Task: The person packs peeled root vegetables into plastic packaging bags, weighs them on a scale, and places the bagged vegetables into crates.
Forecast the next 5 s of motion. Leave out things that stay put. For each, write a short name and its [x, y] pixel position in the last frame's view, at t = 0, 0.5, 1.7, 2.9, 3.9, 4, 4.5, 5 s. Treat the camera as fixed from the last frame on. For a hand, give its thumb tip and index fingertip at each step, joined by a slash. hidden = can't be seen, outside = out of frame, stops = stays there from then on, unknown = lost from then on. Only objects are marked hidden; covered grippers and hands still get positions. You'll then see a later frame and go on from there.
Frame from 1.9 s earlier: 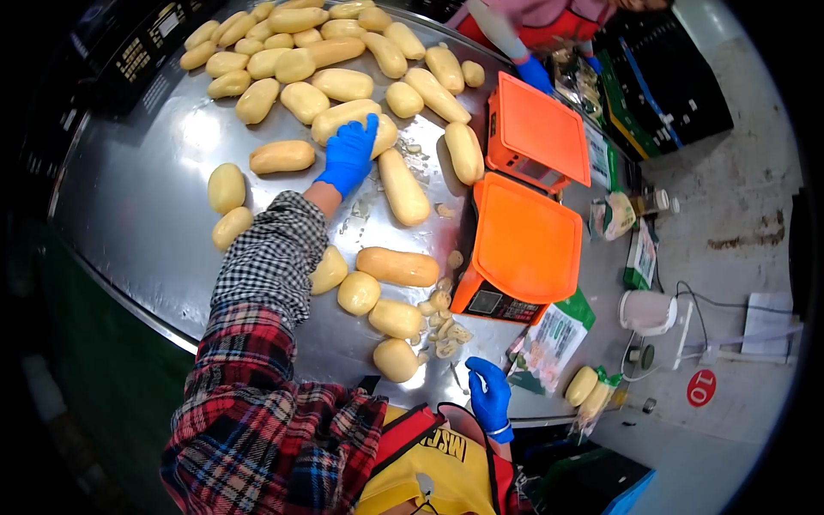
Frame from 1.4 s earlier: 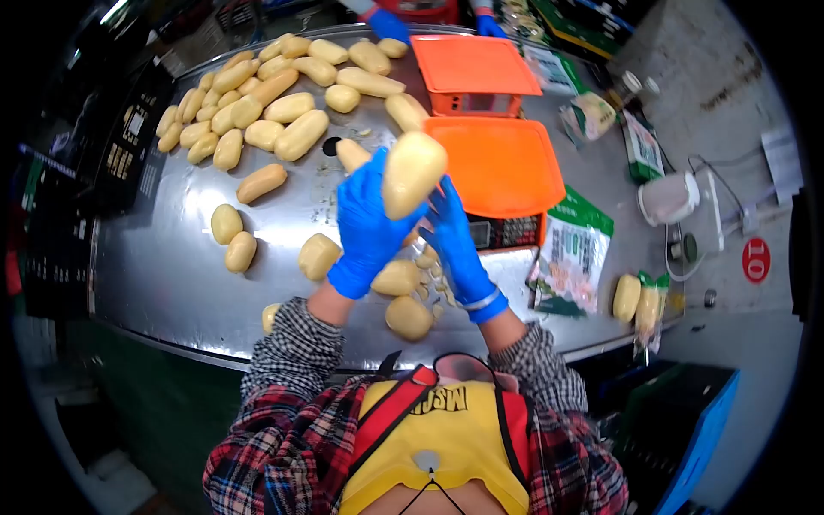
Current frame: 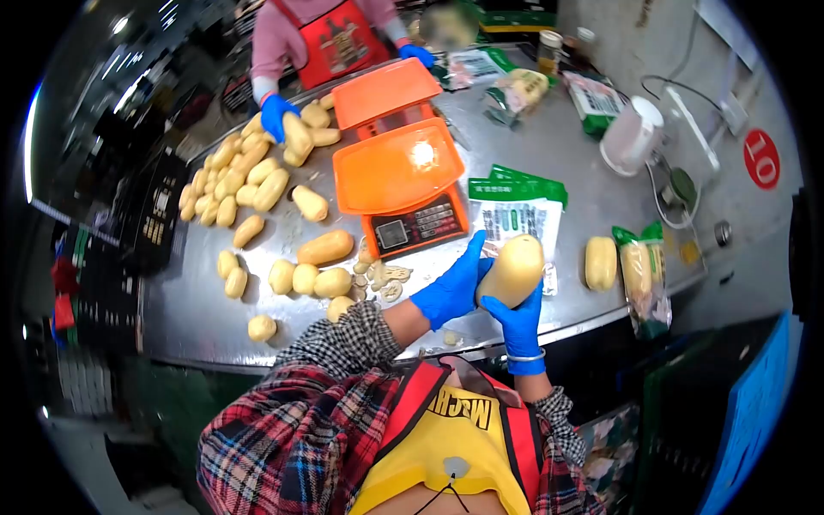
long peeled root vegetable: [512, 272] [543, 258] [538, 249] [534, 306] [533, 305] [534, 304] [533, 297] [535, 295]
clear and green plastic packaging bag: [518, 232] [518, 232] [518, 232] [511, 217] [535, 203] [534, 203] [523, 198] [520, 196]
left hand: [476, 235]/[507, 266] [492, 273]/[487, 249] [500, 283]/[500, 279] [527, 260]/[521, 255] [527, 282]/[529, 271] [526, 280]/[528, 270] [524, 276]/[525, 265] [522, 272]/[524, 261]
right hand: [484, 300]/[524, 259] [533, 274]/[545, 251] [541, 262]/[534, 240] [536, 314]/[539, 288] [549, 304]/[535, 288] stops

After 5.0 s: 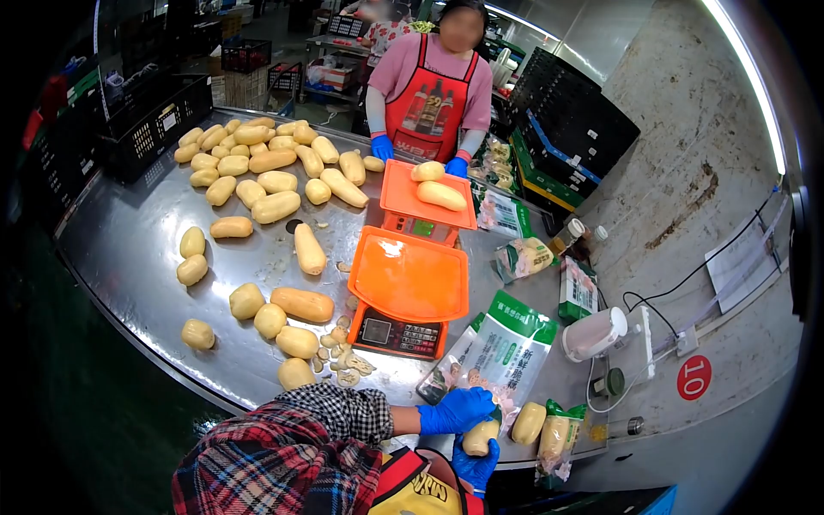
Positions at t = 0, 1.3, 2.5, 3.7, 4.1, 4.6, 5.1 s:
long peeled root vegetable: [482, 434] [481, 430] [486, 432] [472, 326] [460, 298] [453, 283] [438, 273]
clear and green plastic packaging bag: [505, 358] [498, 348] [494, 360] [474, 310] [449, 293] [436, 302] [426, 295]
left hand: [484, 416]/[488, 408] [482, 411]/[486, 402] [479, 416]/[481, 409] [443, 368]/[455, 339] [420, 355]/[442, 317] [416, 357]/[438, 321] [402, 349]/[425, 314]
right hand: [492, 441]/[485, 425] [492, 431]/[479, 418] [497, 435]/[487, 418] [464, 349]/[459, 340] [435, 326]/[436, 318] [434, 318]/[440, 307] [440, 306]/[444, 297]

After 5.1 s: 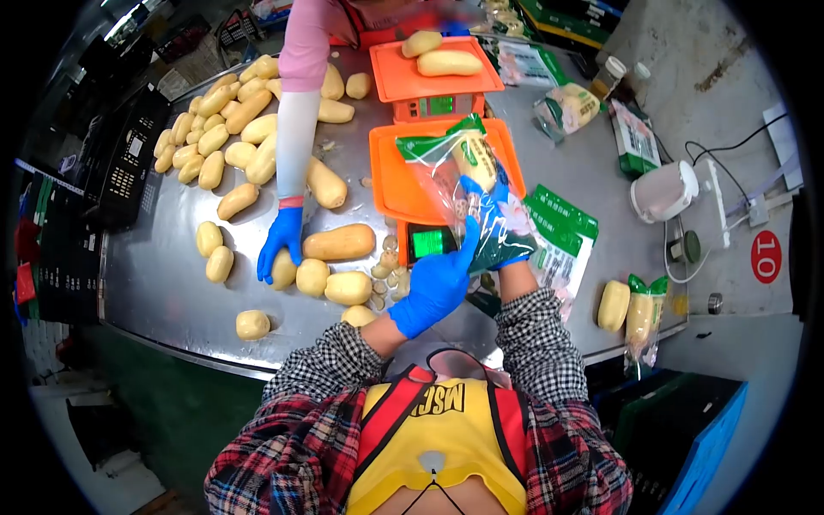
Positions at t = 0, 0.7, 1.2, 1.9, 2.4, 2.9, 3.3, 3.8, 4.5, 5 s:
left hand: [459, 269]/[474, 223] [445, 271]/[453, 227] [442, 281]/[451, 237] [367, 305]/[339, 266] [335, 303]/[310, 266] [318, 318]/[295, 282] [320, 306]/[307, 276] [320, 294]/[312, 265] stops
right hand: [490, 199]/[491, 186] [475, 206]/[474, 196] [470, 215]/[468, 206] [475, 252]/[475, 241] [409, 319]/[413, 305] [361, 326]/[360, 305] [353, 322]/[358, 302] stops

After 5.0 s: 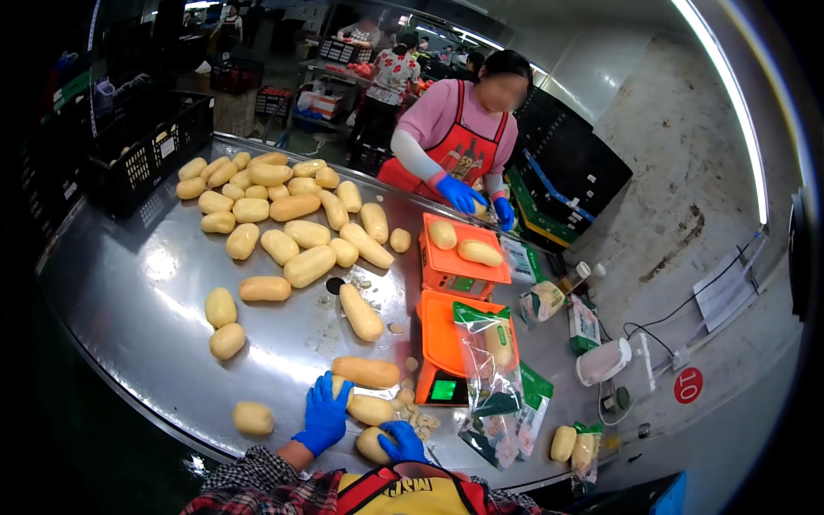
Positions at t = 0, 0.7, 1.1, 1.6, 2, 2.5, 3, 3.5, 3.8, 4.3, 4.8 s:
left hand: [346, 413]/[349, 384] [347, 416]/[347, 380] [281, 377]/[268, 339] [250, 369]/[221, 338] [249, 344]/[227, 306] [250, 345]/[232, 309] stops
right hand: [379, 437]/[383, 426] [416, 442]/[419, 432] [465, 464]/[467, 461] [448, 449]/[453, 438] [360, 446]/[361, 414] [359, 448]/[357, 420] stops

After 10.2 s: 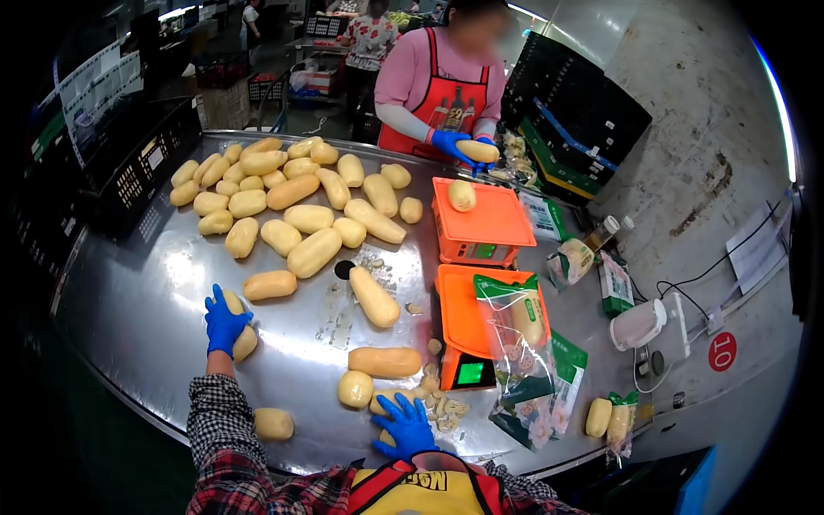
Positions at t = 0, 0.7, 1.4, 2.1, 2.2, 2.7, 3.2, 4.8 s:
left hand: [248, 317]/[213, 286] [260, 332]/[229, 292] [272, 343]/[241, 299] unknown

